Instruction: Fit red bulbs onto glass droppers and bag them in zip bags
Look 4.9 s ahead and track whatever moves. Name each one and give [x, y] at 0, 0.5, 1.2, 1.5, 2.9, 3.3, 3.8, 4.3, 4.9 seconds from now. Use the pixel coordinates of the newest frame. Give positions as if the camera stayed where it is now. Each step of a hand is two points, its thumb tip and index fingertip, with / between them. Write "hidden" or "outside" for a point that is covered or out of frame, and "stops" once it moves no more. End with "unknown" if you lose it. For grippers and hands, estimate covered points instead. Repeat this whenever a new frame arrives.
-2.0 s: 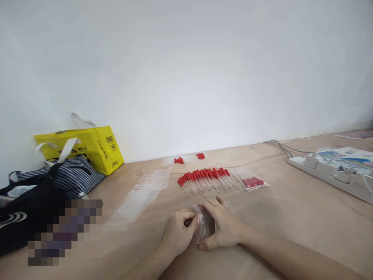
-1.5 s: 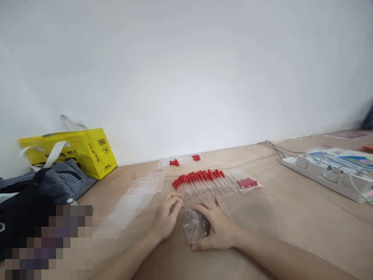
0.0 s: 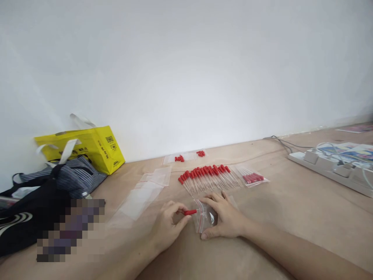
glass dropper with red bulb: [199, 211] [214, 214] [212, 213] [212, 214] hidden hidden hidden hidden hidden
glass dropper with red bulb: hidden [186, 186] [185, 186] [182, 188] [210, 218] hidden hidden hidden hidden
glass dropper with red bulb: hidden hidden hidden hidden [187, 184] [187, 184] [184, 183] [169, 204] [174, 215]
left hand: [188, 216]/[188, 214] [197, 218]/[201, 218] [182, 178]/[180, 180] [180, 178]/[175, 180] [195, 224]/[195, 226] [179, 179]/[184, 177] [180, 178]/[183, 178] [157, 204]/[163, 205] [160, 219]/[167, 218]
right hand: [206, 240]/[197, 201] [214, 243]/[201, 198] stops

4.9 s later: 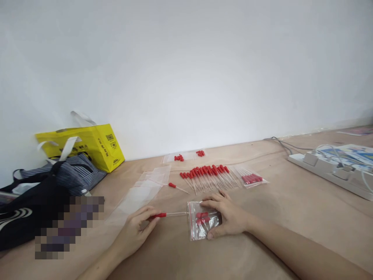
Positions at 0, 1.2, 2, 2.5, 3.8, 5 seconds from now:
glass dropper with red bulb: [179, 188] [171, 202] [192, 208] [202, 209] hidden hidden
glass dropper with red bulb: hidden [186, 182] [186, 182] [186, 182] [185, 181] [168, 221]
left hand: [158, 218]/[164, 217] [165, 203]/[164, 208] [181, 212]/[183, 208] [187, 209]/[186, 209] [185, 170]/[184, 167] [157, 218]/[156, 220]

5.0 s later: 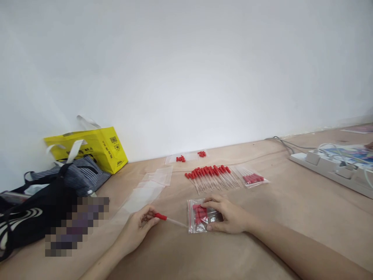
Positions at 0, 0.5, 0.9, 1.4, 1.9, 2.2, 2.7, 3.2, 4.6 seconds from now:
glass dropper with red bulb: [171, 220] [169, 214] [169, 214] [177, 219] [185, 223] [189, 222] [201, 220] [202, 219] hidden
left hand: [160, 217]/[159, 219] [156, 213]/[155, 214] [157, 213]/[157, 214] [165, 214]/[167, 217] [175, 220]/[171, 225] [177, 228]/[173, 230] [189, 223]/[197, 222] [190, 220]/[197, 218] [193, 214]/[192, 224]
right hand: [210, 235]/[199, 208] [210, 235]/[200, 208] [210, 234]/[200, 208] [210, 234]/[200, 208] [210, 235]/[199, 206] [212, 234]/[203, 204] [212, 236]/[201, 206] [213, 240]/[200, 208] [213, 226]/[210, 212]

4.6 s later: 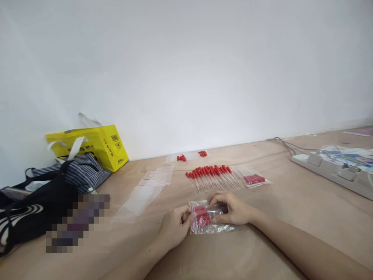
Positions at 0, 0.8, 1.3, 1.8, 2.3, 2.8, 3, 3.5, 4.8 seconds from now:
clear zip bag: [210, 218] [185, 236] [184, 205] [185, 201] [183, 200] stops
left hand: [194, 213]/[192, 223] [164, 243]/[160, 250] [180, 215]/[175, 223] [181, 217]/[180, 220] [183, 214]/[184, 210] [180, 214]/[183, 215] [180, 214]/[181, 216] [181, 212]/[181, 214] [177, 211]/[183, 211]
right hand: [215, 225]/[211, 211] [211, 216]/[208, 217] [188, 236]/[188, 211] [193, 216]/[189, 210] [188, 216]/[187, 210] [192, 210]/[194, 209] [192, 210]/[194, 208] [194, 216]/[194, 208] [196, 204]/[199, 208]

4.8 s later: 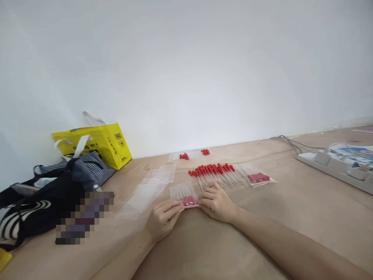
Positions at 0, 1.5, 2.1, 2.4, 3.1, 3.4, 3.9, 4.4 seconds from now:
clear zip bag: [185, 195] [182, 194] [180, 196] [181, 196] [180, 202] [179, 202] [196, 188] [252, 175]
left hand: [180, 209]/[186, 208] [187, 207]/[192, 208] [184, 208]/[189, 208] [175, 208]/[180, 207] [178, 220]/[172, 214] [178, 215]/[186, 206] [161, 200]/[161, 190] [150, 198]/[143, 192]
right hand: [199, 202]/[202, 206] [196, 203]/[200, 209] [197, 204]/[198, 210] [198, 204]/[197, 209] [200, 202]/[197, 207] [196, 208]/[191, 205] [216, 195]/[202, 185] [264, 179]/[253, 174]

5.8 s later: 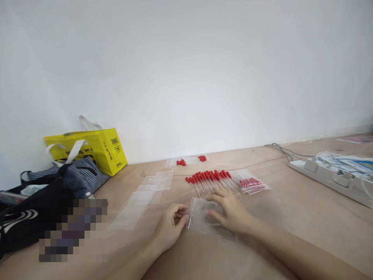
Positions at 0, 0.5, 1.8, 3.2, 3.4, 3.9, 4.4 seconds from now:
glass dropper with red bulb: hidden hidden [193, 186] [181, 212] [180, 213] [197, 216] [200, 218]
left hand: [186, 216]/[189, 212] [190, 220]/[192, 220] [196, 235]/[203, 237] [174, 213]/[178, 215] [173, 213]/[178, 216] [189, 217]/[195, 211] [181, 220]/[185, 219]
right hand: [208, 214]/[206, 204] [209, 239]/[201, 212] [212, 245]/[205, 200] [212, 237]/[205, 206] [212, 237]/[205, 204] [206, 238]/[201, 207] [220, 239]/[208, 201]

